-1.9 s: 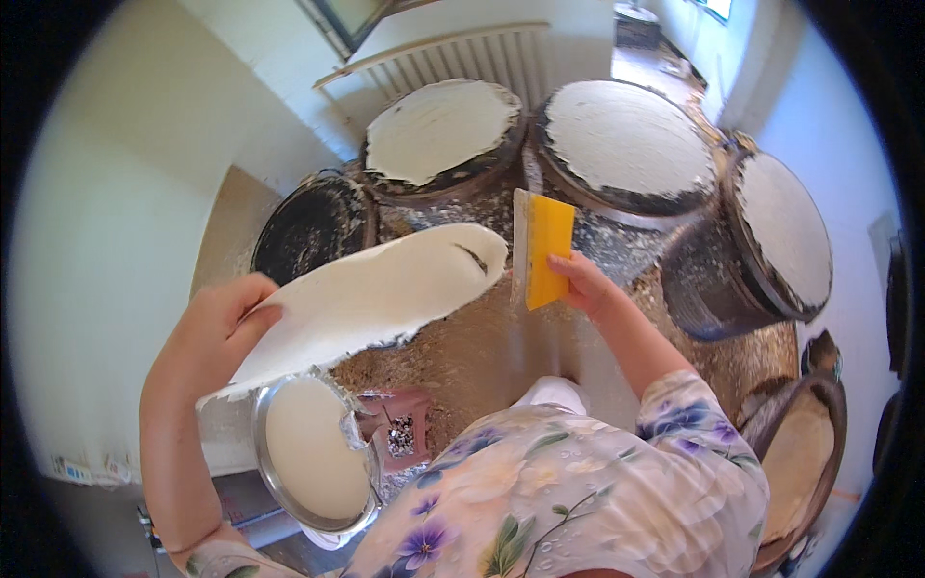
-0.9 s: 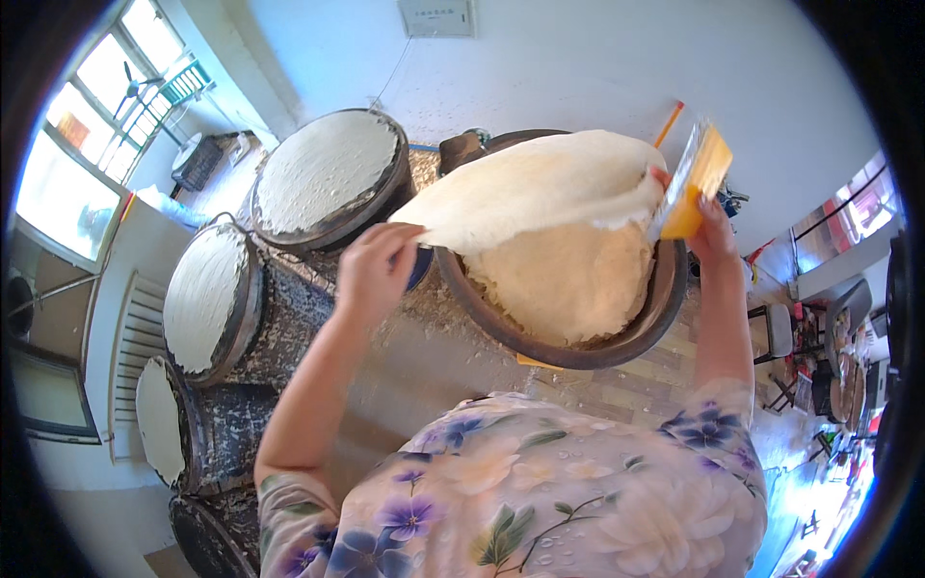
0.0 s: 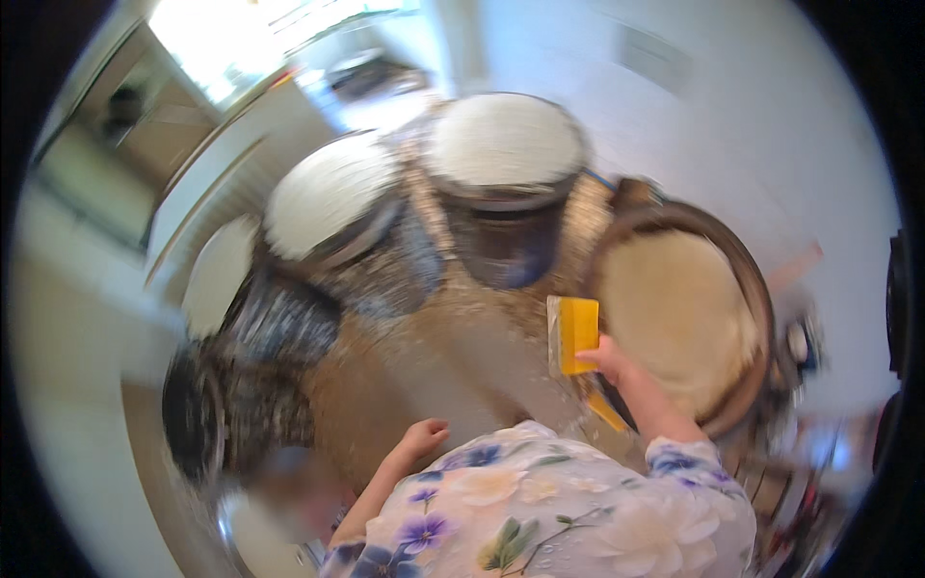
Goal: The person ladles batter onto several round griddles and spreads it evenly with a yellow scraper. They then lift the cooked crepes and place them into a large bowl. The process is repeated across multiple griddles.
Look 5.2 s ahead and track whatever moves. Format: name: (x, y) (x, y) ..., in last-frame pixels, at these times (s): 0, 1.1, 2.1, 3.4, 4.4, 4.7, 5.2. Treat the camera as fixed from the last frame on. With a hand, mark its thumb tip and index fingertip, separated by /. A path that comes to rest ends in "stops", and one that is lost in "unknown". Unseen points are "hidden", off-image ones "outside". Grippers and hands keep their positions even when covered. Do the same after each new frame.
yellow scraper: (574, 335) (319, 557) (310, 560) (321, 570) (222, 552) (213, 480) (194, 461)
metal spreader with wooden handle: (280, 519) (280, 519) (250, 495) (273, 511) (197, 464) (180, 410) (199, 409)
long-handled ladle: hidden (298, 551) (268, 555) (273, 549) (183, 507) (177, 452) (156, 429)
left hand: (446, 433)/(444, 425) (313, 563)/(319, 555) (312, 559)/(329, 568) (323, 573)/(327, 568) (224, 555)/(228, 555) (218, 485)/(224, 494) (195, 467)/(200, 464)
right hand: (577, 355)/(573, 342) (280, 482)/(296, 485) (244, 458)/(249, 465) (293, 497)/(295, 492) (225, 460)/(226, 453) (204, 414)/(207, 412) (223, 402)/(220, 398)

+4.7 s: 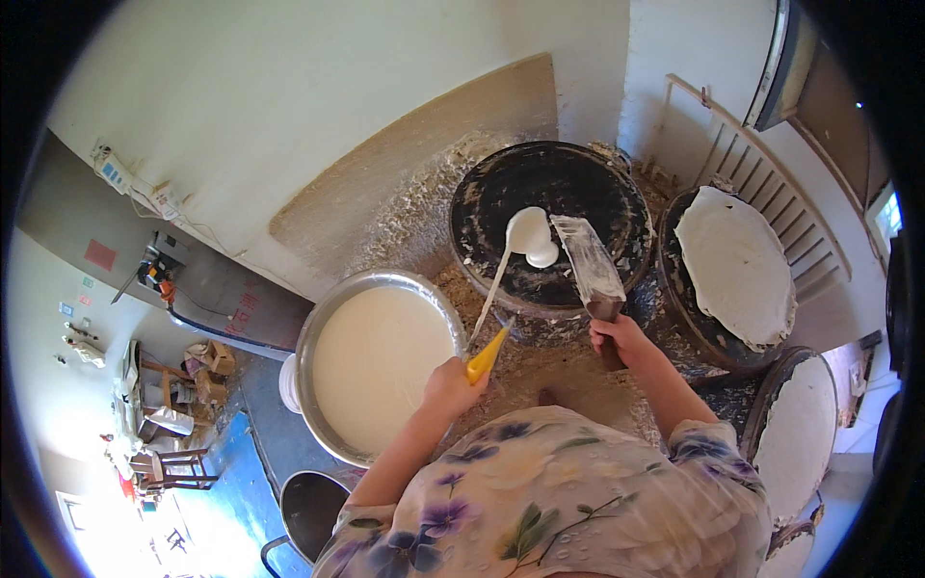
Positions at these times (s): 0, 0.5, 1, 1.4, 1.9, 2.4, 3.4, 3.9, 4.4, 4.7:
yellow scraper: (488, 353) (514, 326) (372, 437) (367, 488) (358, 467) (339, 418) (330, 414) (328, 420) (327, 424) (323, 426)
metal spreader with wooden handle: (591, 269) (586, 278) (597, 296) (587, 279) (533, 283) (588, 260) (530, 249) (551, 243) (632, 227) (553, 222)
long-handled ladle: (512, 251) (545, 213) (376, 347) (362, 425) (370, 442) hidden hidden hidden hidden hidden
left hand: (484, 377)/(469, 371) (508, 339)/(512, 331) (372, 447)/(370, 439) (370, 497)/(357, 495) (362, 477)/(347, 472) (342, 424)/(332, 424) (334, 418)/(325, 417) (332, 424)/(324, 426) stops
right hand: (591, 321)/(594, 323) (604, 329)/(604, 312) (604, 352)/(606, 330) (621, 325)/(611, 310) (574, 324)/(561, 309) (583, 315)/(586, 294) (577, 276)/(569, 274) (562, 286)/(561, 269) (634, 259)/(634, 252) (562, 266)/(560, 251)

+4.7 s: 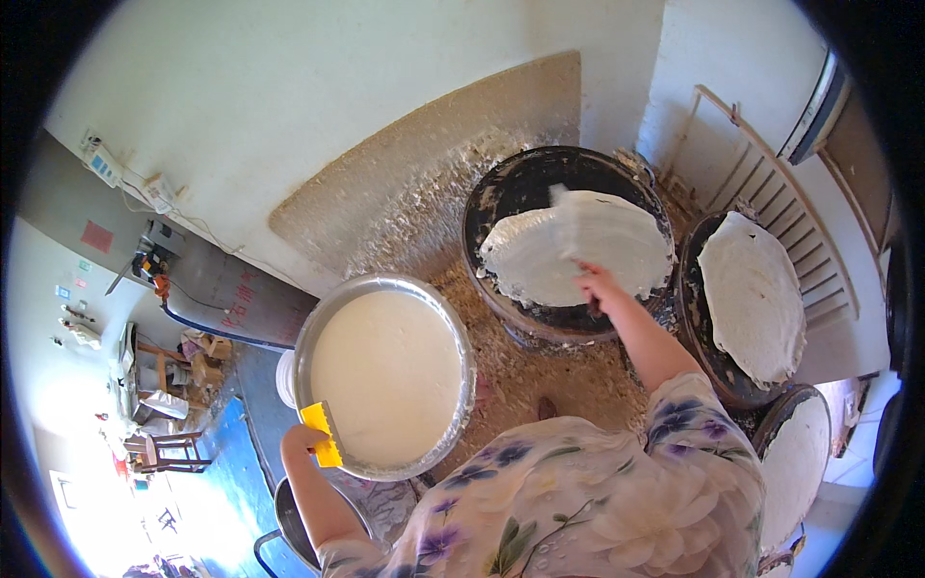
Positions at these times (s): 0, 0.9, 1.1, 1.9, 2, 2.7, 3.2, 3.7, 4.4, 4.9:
yellow scraper: (321, 435) (324, 439) (325, 438) (322, 444) (324, 445) (315, 439) (315, 442) (324, 444) (362, 470) (399, 494)
metal spreader with wooden handle: (572, 236) (539, 221) (511, 237) (522, 212) (512, 220) (656, 216) (679, 236) (503, 170) (420, 428) (436, 440)
left hand: (327, 438)/(318, 440) (329, 442)/(319, 446) (330, 442)/(320, 446) (326, 447)/(317, 451) (327, 447)/(318, 451) (317, 442)/(309, 446) (318, 445)/(310, 449) (330, 453)/(321, 458) (362, 480)/(354, 480) (407, 504)/(391, 493)
right hand: (579, 284)/(577, 267) (559, 267)/(555, 253) (548, 258)/(544, 253) (549, 245)/(542, 235) (547, 240)/(540, 236) (660, 250)/(660, 246) (683, 276)/(683, 269) (524, 191)/(529, 191) (470, 445)/(468, 440) (491, 463)/(498, 444)

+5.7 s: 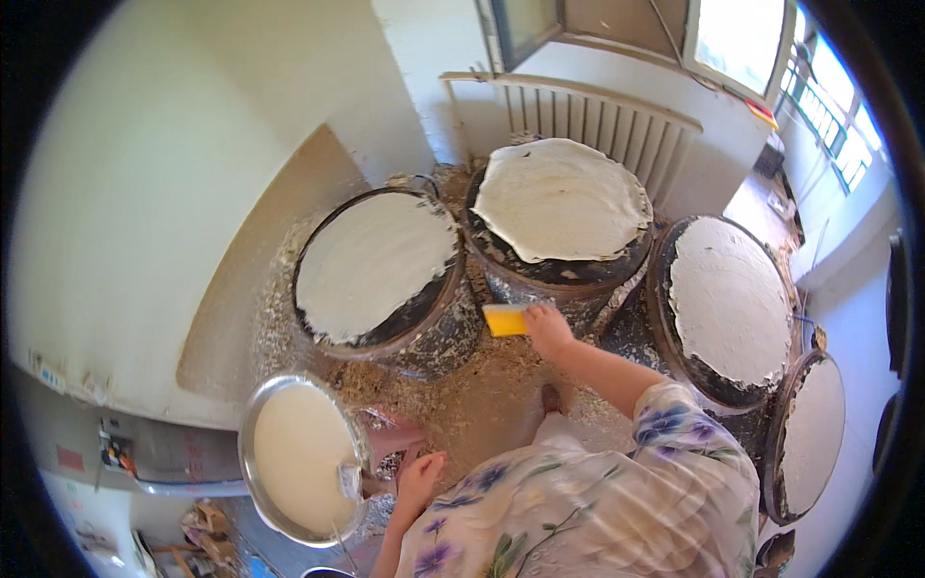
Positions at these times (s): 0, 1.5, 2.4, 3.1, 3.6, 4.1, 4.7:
yellow scraper: (509, 319) (597, 314) (681, 412) outside hidden outside outside
large thin crepe: (561, 201) (576, 183) (553, 409) (734, 555) outside outside outside
left hand: (438, 459)/(441, 455) (523, 177)/(523, 170) (532, 462)/(559, 441) outside outside (649, 576)/(656, 570) outside
right hand: (535, 331)/(528, 317) (617, 333)/(612, 313) (681, 428)/(676, 407) outside unknown

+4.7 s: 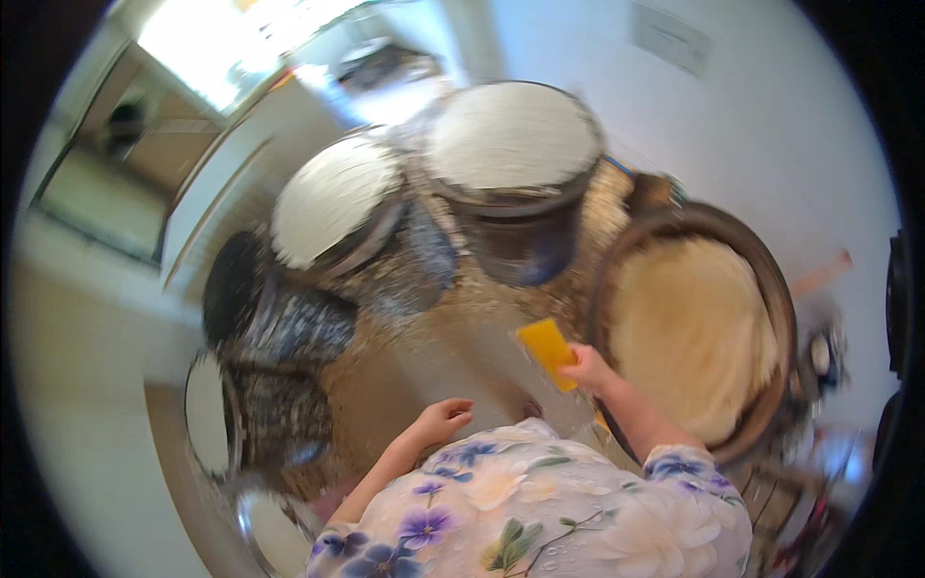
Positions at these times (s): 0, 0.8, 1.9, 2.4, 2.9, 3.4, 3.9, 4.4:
yellow scraper: (546, 354) (288, 521) (316, 577) (343, 577) (340, 568) (324, 564) (315, 568) outside
metal spreader with wooden handle: hidden (276, 539) (256, 537) (231, 525) (274, 524) (253, 523) (270, 516) (251, 530)
long-handled ladle: hidden hidden (288, 576) (304, 571) (298, 559) (282, 542) (281, 559) (235, 557)
left hand: (469, 416)/(469, 404) (288, 530)/(294, 526) (314, 576)/(319, 577) (339, 576)/outside (335, 569)/(353, 572) (323, 568)/(329, 563) (316, 575)/(320, 572) outside
right hand: (560, 371)/(552, 356) (294, 458)/(297, 453) (285, 498)/(285, 502) (246, 466)/(250, 473) (303, 490)/(312, 483) (283, 487)/(291, 480) (305, 483)/(312, 476) (295, 517)/(295, 511)

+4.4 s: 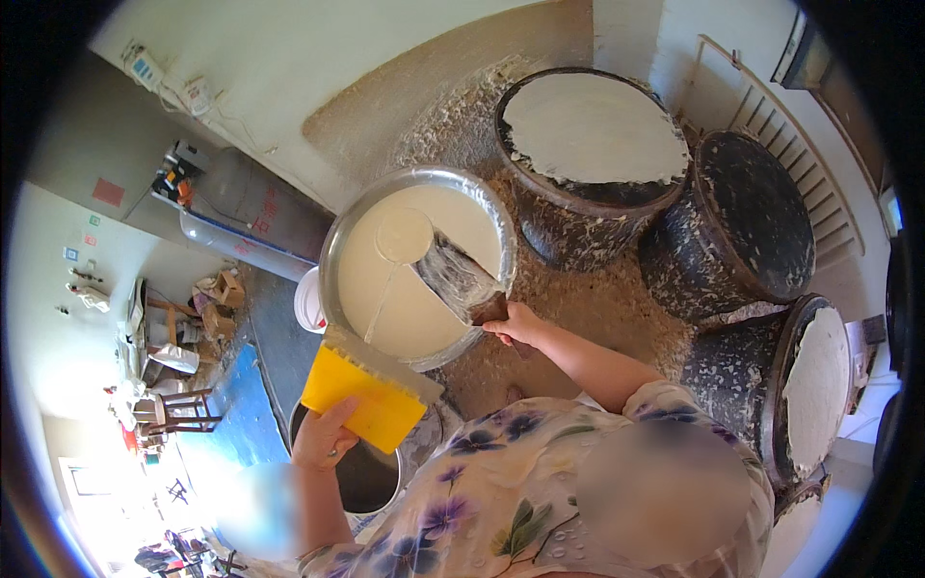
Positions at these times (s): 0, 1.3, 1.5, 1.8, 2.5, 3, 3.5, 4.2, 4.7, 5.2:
yellow scraper: (367, 390) (783, 262) (782, 252) (678, 230) (398, 367) (410, 362) (428, 366) (621, 205) (664, 220) (637, 221)
metal spreader with wooden handle: (462, 282) (811, 274) (795, 265) (790, 287) (773, 263) (790, 286) (773, 247) (776, 230) (752, 209) (810, 259)
long-handled ladle: (396, 263) (826, 208) (838, 196) (741, 111) (391, 311) hidden hidden hidden hidden hidden
left hand: (350, 401)/(352, 384) (778, 260)/(775, 263) (772, 244)/(772, 253) (668, 222)/(667, 218) (397, 362)/(389, 361) (410, 378)/(405, 379) (449, 356)/(447, 360) (610, 209)/(623, 215) (652, 217)/(661, 225) (627, 219)/(638, 226)
right hand: (489, 327)/(498, 324) (772, 320)/(771, 312) (768, 318)/(773, 304) (753, 336)/(760, 321) (733, 304)/(742, 293) (761, 323)/(767, 309) (763, 307)/(759, 290) (767, 293)/(760, 274) (732, 265)/(733, 250) (774, 291)/(779, 281)

